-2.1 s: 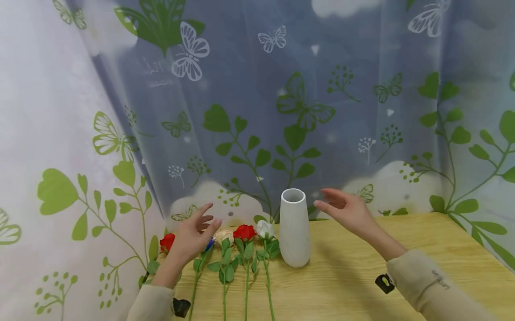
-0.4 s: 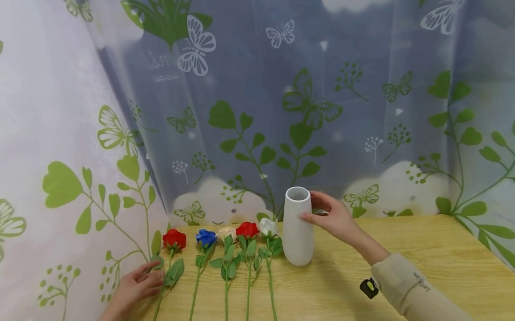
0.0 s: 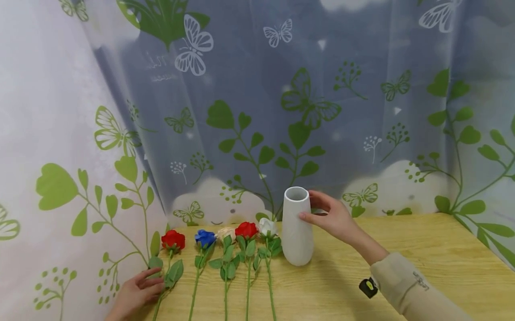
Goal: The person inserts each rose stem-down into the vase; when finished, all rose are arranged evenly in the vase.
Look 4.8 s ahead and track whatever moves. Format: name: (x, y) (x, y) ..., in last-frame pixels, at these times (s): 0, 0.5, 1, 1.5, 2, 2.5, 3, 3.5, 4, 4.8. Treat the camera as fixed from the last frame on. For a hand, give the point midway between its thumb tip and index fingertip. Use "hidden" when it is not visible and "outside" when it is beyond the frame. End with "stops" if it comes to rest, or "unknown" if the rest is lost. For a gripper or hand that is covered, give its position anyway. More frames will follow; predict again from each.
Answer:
red rose: (173, 241) (174, 241) (172, 239) (167, 221) (165, 201) (157, 183) (142, 177) (142, 162) (150, 148) (208, 127)
left hand: (169, 269) (170, 271) (171, 270) (176, 254) (184, 235) (192, 215) (191, 194) (197, 174) (210, 162) (255, 161)

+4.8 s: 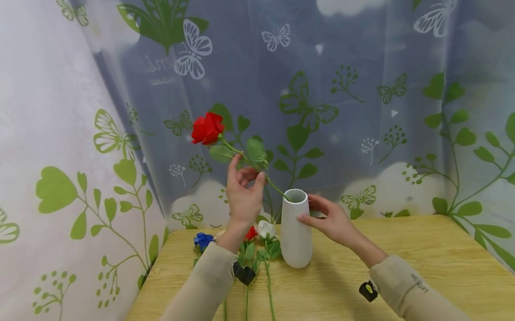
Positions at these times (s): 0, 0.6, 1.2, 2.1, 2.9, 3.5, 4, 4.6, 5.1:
red rose: (208, 129) (239, 130) (274, 151) (304, 156) stops
left hand: (254, 163) (273, 170) (286, 179) (273, 191) (228, 211) (204, 233) (195, 254) (198, 261) (199, 260)

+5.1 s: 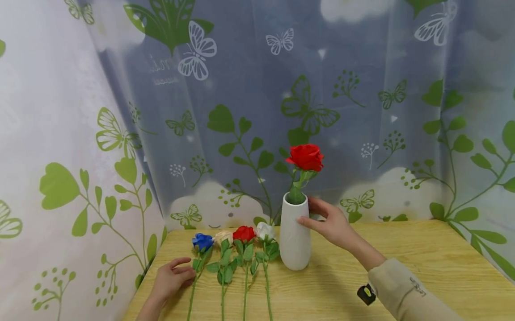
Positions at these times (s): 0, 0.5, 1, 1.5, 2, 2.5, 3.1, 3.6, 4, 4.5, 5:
blue rose: (203, 242) (203, 242) (202, 242) (201, 233) (195, 226) (203, 214) (170, 198) (145, 193) (148, 180) (154, 170) (183, 159)
left hand: (197, 260) (201, 259) (199, 260) (203, 253) (208, 246) (211, 238) (194, 220) (186, 204) (191, 192) (200, 178) (223, 172)

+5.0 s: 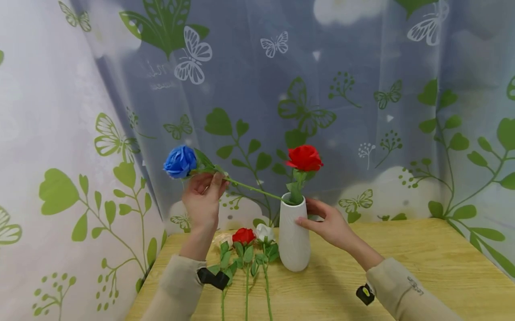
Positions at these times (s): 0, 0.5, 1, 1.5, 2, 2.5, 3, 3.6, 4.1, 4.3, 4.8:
blue rose: (180, 162) (191, 145) (216, 136) (253, 145) (263, 153) (274, 161) (274, 169) (283, 179) stops
left hand: (221, 174) (227, 166) (244, 161) (270, 173) (277, 180) (281, 186) (285, 190) (278, 196) (256, 210) (249, 215) (231, 233)

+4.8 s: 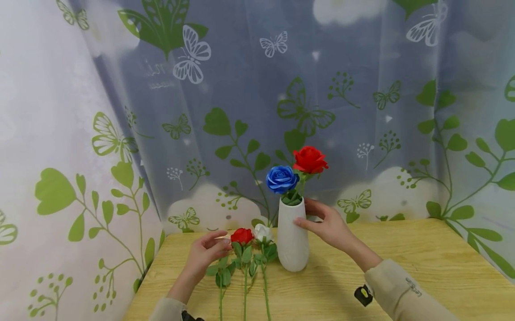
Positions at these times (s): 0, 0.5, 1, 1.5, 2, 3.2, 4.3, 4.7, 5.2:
cream rose: (223, 240) (223, 240) (223, 240) (220, 241) (222, 241) (201, 226) (168, 201) (159, 192) (166, 175)
left hand: (230, 233) (217, 251) (218, 259) (221, 260) (230, 261) (220, 242) (199, 215) (198, 200) (212, 181)

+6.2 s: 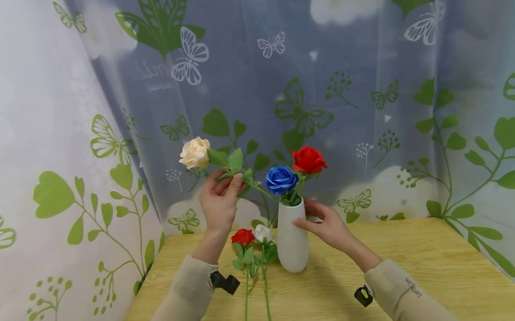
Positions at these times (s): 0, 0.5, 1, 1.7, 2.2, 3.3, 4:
cream rose: (195, 153) (205, 145) (254, 159) (266, 165) (268, 168) (277, 172) (268, 172)
left hand: (238, 172) (245, 169) (276, 186) (281, 190) (283, 193) stops

